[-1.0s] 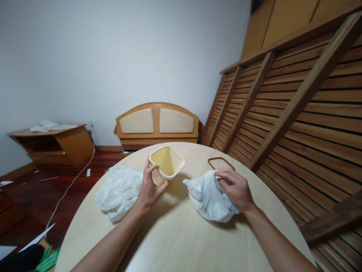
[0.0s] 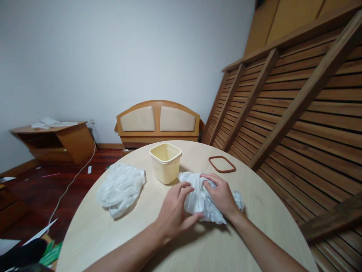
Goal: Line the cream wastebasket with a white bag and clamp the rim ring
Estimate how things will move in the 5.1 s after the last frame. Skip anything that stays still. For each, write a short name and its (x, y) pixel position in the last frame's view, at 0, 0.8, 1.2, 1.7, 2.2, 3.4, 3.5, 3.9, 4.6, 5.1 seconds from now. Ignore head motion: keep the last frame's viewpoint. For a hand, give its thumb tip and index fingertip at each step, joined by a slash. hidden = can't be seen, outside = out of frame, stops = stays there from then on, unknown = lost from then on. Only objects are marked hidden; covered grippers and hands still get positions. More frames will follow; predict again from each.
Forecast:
filled white plastic bag: (200, 196) (187, 196) (192, 189) (187, 189) (187, 186) (193, 204) (192, 204) (192, 195) stops
left hand: (198, 211)/(193, 187) (175, 186)/(180, 181) (196, 213)/(189, 179) (175, 191)/(177, 172) (184, 203)/(177, 171) (184, 219)/(192, 195) (183, 217)/(191, 193) (192, 230)/(197, 217) (193, 203)/(193, 201) (187, 211)/(192, 192)
right hand: (204, 180)/(199, 177) (208, 184)/(202, 178) (204, 190)/(200, 175) (199, 200)/(191, 186) (203, 196)/(193, 176) (199, 223)/(189, 183) (200, 212)/(189, 186) (202, 216)/(193, 193) (197, 198)/(197, 198) (206, 199)/(198, 199)

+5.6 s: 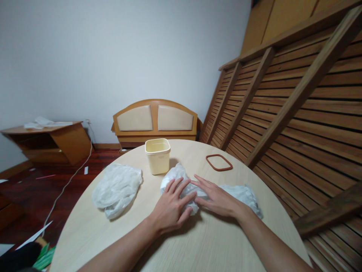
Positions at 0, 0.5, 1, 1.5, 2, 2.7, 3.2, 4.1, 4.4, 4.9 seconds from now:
filled white plastic bag: (191, 190) (192, 193) (190, 196) (191, 199) (187, 198) (187, 200) (185, 196) (193, 195) stops
left hand: (190, 211)/(197, 194) (186, 211)/(194, 201) (185, 200)/(186, 180) (194, 215)/(189, 195) (182, 214)/(179, 196) (187, 208)/(185, 193) (181, 205)/(180, 193) (185, 203)/(193, 190) (180, 204)/(190, 190) (184, 209)/(193, 208)
right hand: (195, 202)/(189, 182) (206, 194)/(196, 195) (192, 214)/(186, 180) (193, 212)/(182, 192) (208, 204)/(191, 191) (209, 207)/(194, 200) (223, 194)/(210, 192) (217, 178)/(214, 167) (222, 173)/(217, 167) (220, 176)/(217, 174)

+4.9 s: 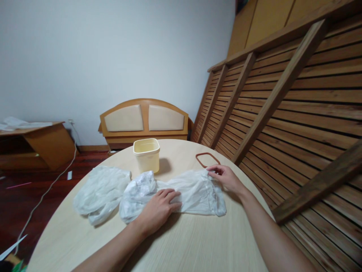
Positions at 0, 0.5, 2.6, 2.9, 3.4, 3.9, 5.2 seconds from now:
filled white plastic bag: (183, 193) (184, 192) (185, 200) (189, 201) (188, 204) (189, 206) (182, 203)
left hand: (173, 207)/(182, 206) (177, 209)/(184, 197) (172, 217)/(175, 209) (177, 224)/(191, 210) (188, 243)/(197, 239) (178, 211)/(179, 192) (182, 213)/(180, 191)
right hand: (207, 173)/(205, 172) (207, 177)/(205, 175) (212, 170)/(209, 169) (215, 185)/(211, 180) (219, 169)/(215, 162) (211, 180)/(217, 182) (191, 214)/(178, 197)

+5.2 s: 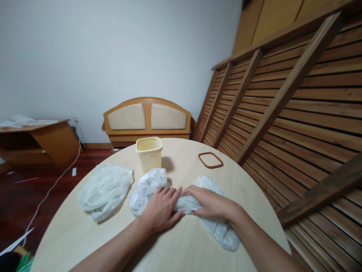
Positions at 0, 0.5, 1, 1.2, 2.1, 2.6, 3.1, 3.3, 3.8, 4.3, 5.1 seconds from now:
filled white plastic bag: (184, 202) (178, 197) (146, 193) (143, 192) (146, 189) (156, 206) (151, 189) (150, 189) (150, 191) (152, 192) (153, 196)
left hand: (184, 213)/(183, 190) (174, 203)/(174, 195) (173, 211)/(180, 203) (180, 205)/(177, 209) (177, 194)/(170, 205) (170, 180)/(174, 172) (170, 197)/(176, 185) (175, 204)/(178, 193) (173, 198)/(176, 193) (174, 188)/(174, 189) (166, 192)/(171, 183)
right hand: (193, 214)/(180, 196) (202, 197)/(195, 198) (199, 205)/(187, 202) (202, 197)/(193, 198) (193, 197)/(180, 189) (191, 191)/(177, 179) (181, 199)/(175, 198) (179, 201)/(173, 201) (186, 196)/(174, 193) (180, 197)/(182, 177) (181, 201)/(175, 194)

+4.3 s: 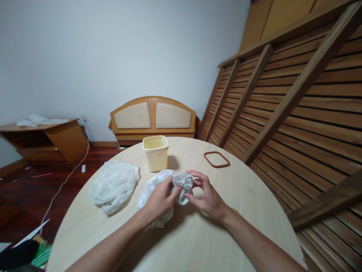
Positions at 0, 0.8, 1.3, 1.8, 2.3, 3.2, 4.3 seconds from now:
filled white plastic bag: (159, 189) (160, 193) (162, 197) (164, 199) (167, 204) stops
left hand: (181, 186)/(180, 187) (173, 189)/(177, 181) (172, 193)/(179, 178) (172, 187)/(174, 181) (178, 181)/(176, 178) (182, 196)/(185, 184) (180, 190)/(183, 182)
right hand: (187, 195)/(190, 175) (187, 199)/(182, 192) (188, 196)/(185, 192) (188, 196)/(182, 194) (184, 198)/(179, 197) (188, 195)/(181, 191) (188, 188)/(185, 179)

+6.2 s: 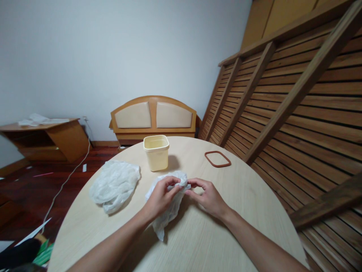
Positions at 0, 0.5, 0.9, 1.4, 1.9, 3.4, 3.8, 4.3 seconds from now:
filled white plastic bag: (169, 206) (166, 203) (171, 211) (175, 208) (184, 197) (214, 184) (237, 180) (245, 174)
left hand: (184, 184)/(184, 186) (182, 192)/(191, 185) (184, 192)/(184, 190) (185, 192)/(185, 187) (182, 192)/(180, 175) (183, 198)/(188, 184) (181, 196)/(185, 188) (176, 193)/(176, 191)
right hand: (185, 191)/(183, 185) (186, 191)/(182, 191) (187, 187)/(185, 189) (190, 184)/(187, 183) (199, 183)/(193, 174) (206, 181)/(203, 175) (218, 173)/(221, 171) (227, 168)/(229, 162)

